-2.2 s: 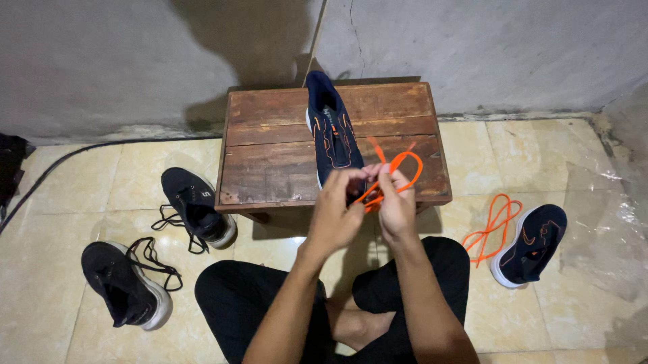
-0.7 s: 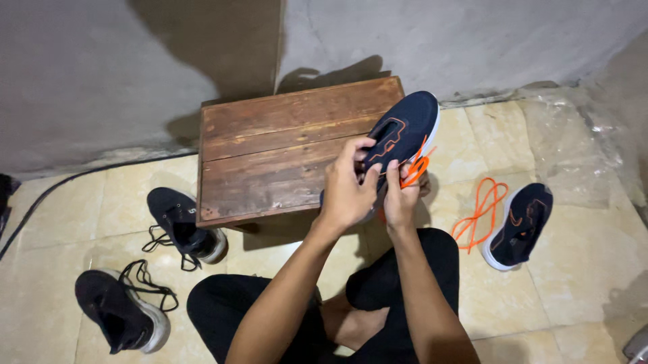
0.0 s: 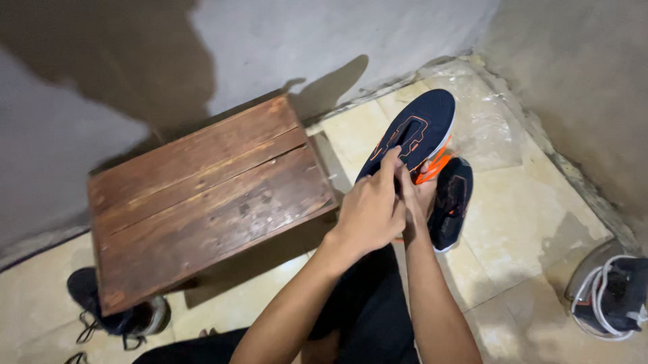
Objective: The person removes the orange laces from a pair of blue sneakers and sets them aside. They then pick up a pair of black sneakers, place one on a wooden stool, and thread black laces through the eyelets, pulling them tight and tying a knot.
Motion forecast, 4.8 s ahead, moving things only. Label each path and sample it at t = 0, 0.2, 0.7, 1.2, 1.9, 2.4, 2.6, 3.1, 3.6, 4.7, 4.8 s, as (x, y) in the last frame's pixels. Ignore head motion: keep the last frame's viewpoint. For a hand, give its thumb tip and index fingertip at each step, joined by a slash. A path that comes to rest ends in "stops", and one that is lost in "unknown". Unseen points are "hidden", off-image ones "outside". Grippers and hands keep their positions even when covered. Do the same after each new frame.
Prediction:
navy sneaker with orange trim: (405, 142) (411, 140) (389, 138) (358, 136) (361, 138) (366, 146) stops
orange shoelace: (431, 170) (436, 161) (410, 157) (390, 168) (390, 161) (394, 168) stops
left hand: (396, 200)/(393, 149) (405, 201)/(408, 151) (392, 169)/(359, 153) (363, 169)/(336, 159) (366, 178)/(339, 168) (369, 190)/(341, 178) (374, 189)/(342, 181) (383, 192)/(383, 182) (415, 193)/(410, 176) (327, 199)/(315, 167) (308, 206)/(295, 174)
right hand: (398, 161)/(410, 153) (407, 153)/(414, 150) (392, 143)/(394, 139) (384, 143)/(384, 147) (392, 160)/(407, 148) (389, 166)/(399, 155) (390, 166)/(397, 156) (414, 184)/(416, 174) (460, 198)/(456, 186) (364, 183)/(360, 163) (348, 187)/(343, 166)

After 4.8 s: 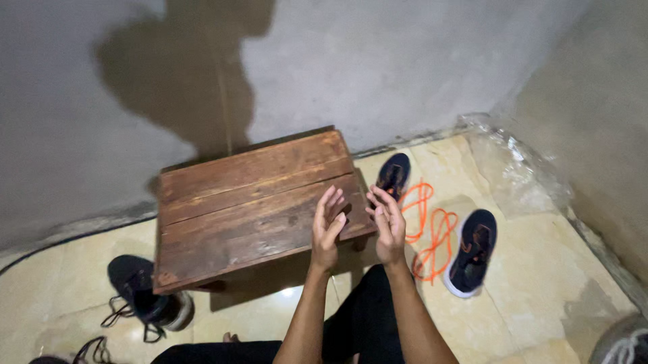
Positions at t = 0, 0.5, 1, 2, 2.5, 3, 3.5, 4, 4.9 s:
black sneaker with white S logo: (147, 293) (147, 293) (147, 293) (147, 293) (143, 295) (131, 288) (64, 268) (137, 250) (247, 219)
left hand: (342, 217)/(333, 188) (239, 249)/(225, 222) (142, 314)/(126, 290) outside (156, 330)/(147, 324) (160, 316)/(145, 311) (101, 311)/(76, 305) (122, 289)/(55, 284) (232, 280)/(183, 233)
right hand: (379, 206)/(376, 188) (282, 224)/(277, 206) (179, 281)/(174, 262) outside/(86, 352) (155, 338)/(158, 314) (148, 324)/(147, 311) (88, 321)/(83, 309) (183, 262)/(180, 246) (290, 193)/(273, 167)

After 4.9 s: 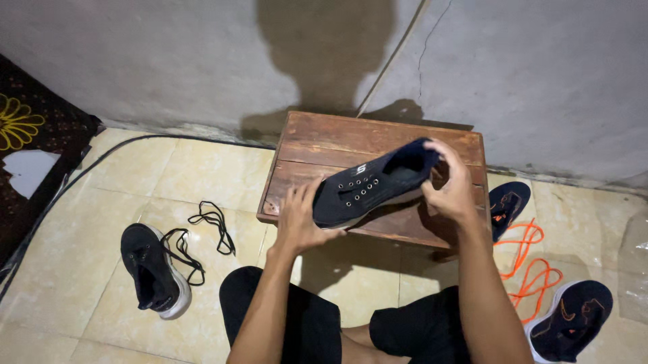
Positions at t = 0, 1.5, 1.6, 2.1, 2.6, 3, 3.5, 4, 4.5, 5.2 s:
black shoelace: (215, 225) (215, 225) (215, 225) (215, 225) (215, 235) (214, 233) (215, 223) (272, 197) (379, 208) (372, 209)
left hand: (340, 234)/(320, 174) (324, 224)/(291, 194) (308, 227)/(274, 199) (223, 239)/(198, 230) (230, 260)/(211, 251) (229, 259)/(215, 244) (209, 234)/(200, 215) (281, 218)/(270, 186) (388, 221)/(392, 203) (340, 185)/(339, 172)
right hand: (429, 179)/(429, 147) (334, 190)/(348, 157) (308, 195)/(318, 163) (204, 247)/(202, 226) (223, 260)/(221, 249) (219, 252)/(216, 242) (209, 228)/(205, 216) (282, 194)/(282, 185) (389, 189)/(391, 189) (439, 185)/(440, 179)

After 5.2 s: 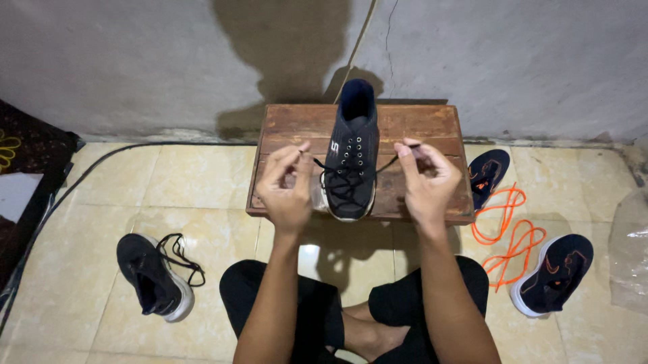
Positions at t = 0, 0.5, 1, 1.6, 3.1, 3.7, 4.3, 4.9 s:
black shoelace: (347, 180) (350, 192) (355, 193) (359, 202) (356, 197) (345, 196) (340, 198) (300, 186)
left hand: (308, 156)/(306, 143) (340, 170)/(336, 161) (348, 168)/(351, 161) (230, 145)/(236, 146) (323, 184)/(320, 180) (281, 182)/(273, 169) (304, 173)/(305, 156) (350, 183)/(353, 173)
right hand: (403, 146)/(404, 141) (367, 173)/(361, 169) (365, 172)/(358, 167) (441, 163)/(443, 158) (371, 208)/(373, 200) (417, 190)/(418, 184) (371, 177)/(372, 168) (369, 179)/(372, 173)

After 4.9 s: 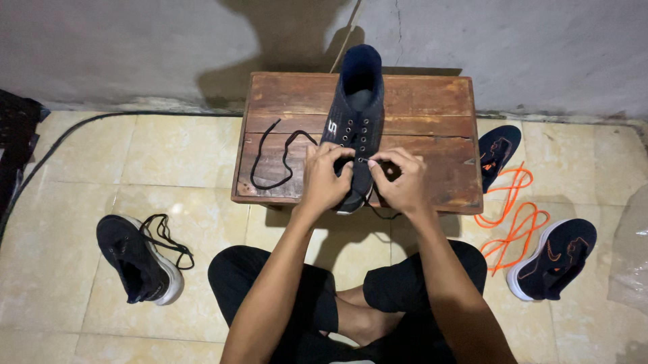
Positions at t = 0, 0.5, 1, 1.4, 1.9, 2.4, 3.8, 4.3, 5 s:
black shoelace: (294, 164) (290, 166) (288, 166) (317, 168) (286, 167) (287, 166) (287, 163) (295, 161) (283, 159)
left hand: (349, 166)/(353, 154) (348, 170)/(354, 157) (343, 159)/(335, 148) (295, 144)/(284, 146) (335, 155)/(326, 157) (351, 160)/(325, 153) (330, 165)/(329, 159) (305, 148)/(306, 150) (197, 146)/(204, 146)
right hand: (370, 162)/(374, 156) (362, 170)/(365, 163) (356, 175)/(369, 158) (357, 174)/(374, 159) (344, 164)/(346, 150) (373, 162)/(370, 160) (339, 161)/(339, 145) (340, 180)/(352, 140) (344, 182)/(354, 145)

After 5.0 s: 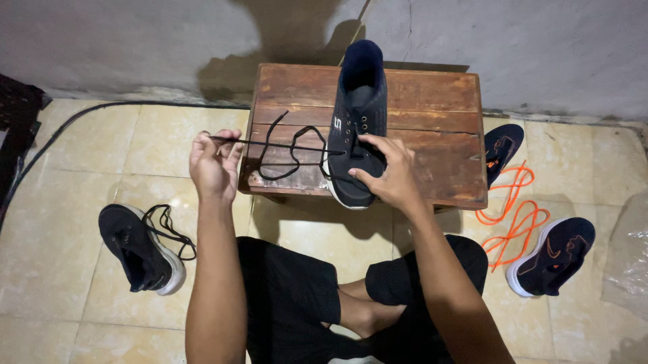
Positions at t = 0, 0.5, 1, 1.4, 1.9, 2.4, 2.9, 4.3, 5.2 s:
black shoelace: (289, 152) (285, 153) (291, 162) (313, 164) (357, 154) (361, 153) (377, 154) (371, 152) (369, 149)
left hand: (204, 135)/(210, 135) (172, 150)/(168, 153) (197, 146)/(200, 145) (298, 155)/(294, 150) (236, 143)/(245, 153) (271, 143)/(279, 145) (342, 153)/(337, 142) (298, 150)/(303, 156) (319, 177)/(304, 153)
right hand: (350, 175)/(361, 139) (362, 172)/(362, 141) (334, 165)/(336, 153) (342, 165)/(342, 167) (506, 138)/(487, 137) (443, 145)/(450, 133) (386, 178)/(385, 164) (386, 210)/(384, 191) (392, 162)/(390, 155)

